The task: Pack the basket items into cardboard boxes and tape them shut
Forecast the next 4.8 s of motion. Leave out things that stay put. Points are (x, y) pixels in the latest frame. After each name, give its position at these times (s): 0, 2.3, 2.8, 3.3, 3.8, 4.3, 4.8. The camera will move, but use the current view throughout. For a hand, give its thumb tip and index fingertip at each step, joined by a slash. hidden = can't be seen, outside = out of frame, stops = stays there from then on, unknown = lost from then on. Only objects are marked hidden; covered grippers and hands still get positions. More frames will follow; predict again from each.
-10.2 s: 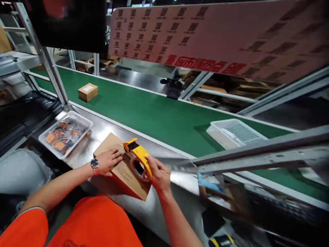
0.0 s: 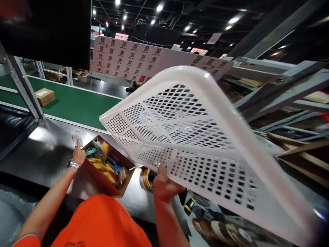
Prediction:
brown cardboard box: (105, 167) (105, 172) (103, 171) (104, 172) (104, 173) (104, 172) (101, 174)
white plastic basket: (190, 141) (150, 150) stops
bunch of plastic-bagged colorful items: (105, 163) (105, 163) (105, 163) (97, 164) (98, 169) (104, 164) hidden
left hand: (83, 151)/(77, 139) (87, 163)/(88, 150) (84, 167)/(86, 151) (90, 171)/(90, 151) (96, 183)/(91, 171) (97, 170)/(84, 148) (94, 189)/(99, 166)
right hand: (160, 163)/(168, 160) (125, 172)/(132, 160) (112, 182)/(114, 165) (97, 174)/(96, 155) (91, 179)/(90, 168) (112, 160)/(111, 154) (110, 171)/(109, 161)

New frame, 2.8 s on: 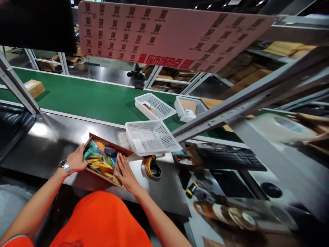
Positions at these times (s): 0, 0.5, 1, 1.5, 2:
bunch of plastic-bagged colorful items: (102, 159) (96, 157) (97, 162) (104, 156) hidden
left hand: (83, 162)/(84, 145) (89, 164)/(88, 145) (95, 175)/(91, 164) (97, 162)/(82, 141) (96, 181)/(99, 158)
right hand: (112, 173)/(114, 157) (97, 167)/(95, 149) (91, 172)/(90, 161) (111, 153)/(110, 146) (110, 162)/(109, 153)

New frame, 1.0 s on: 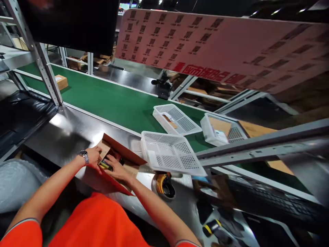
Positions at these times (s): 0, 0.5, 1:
bunch of plastic-bagged colorful items: (108, 162) (116, 158) hidden
left hand: (104, 174)/(101, 162) (107, 162)/(97, 139) (103, 179)/(110, 159)
right hand: (100, 170)/(101, 159) (124, 156)/(123, 150) (121, 166)/(121, 157)

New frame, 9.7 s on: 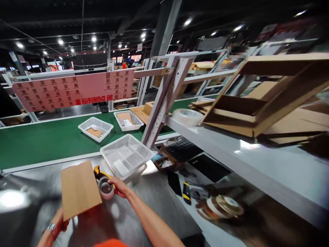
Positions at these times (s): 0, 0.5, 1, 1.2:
brown cardboard box: hidden (80, 185) (70, 191) (70, 194)
yellow tape dispenser: hidden (100, 181) (114, 222) (113, 219)

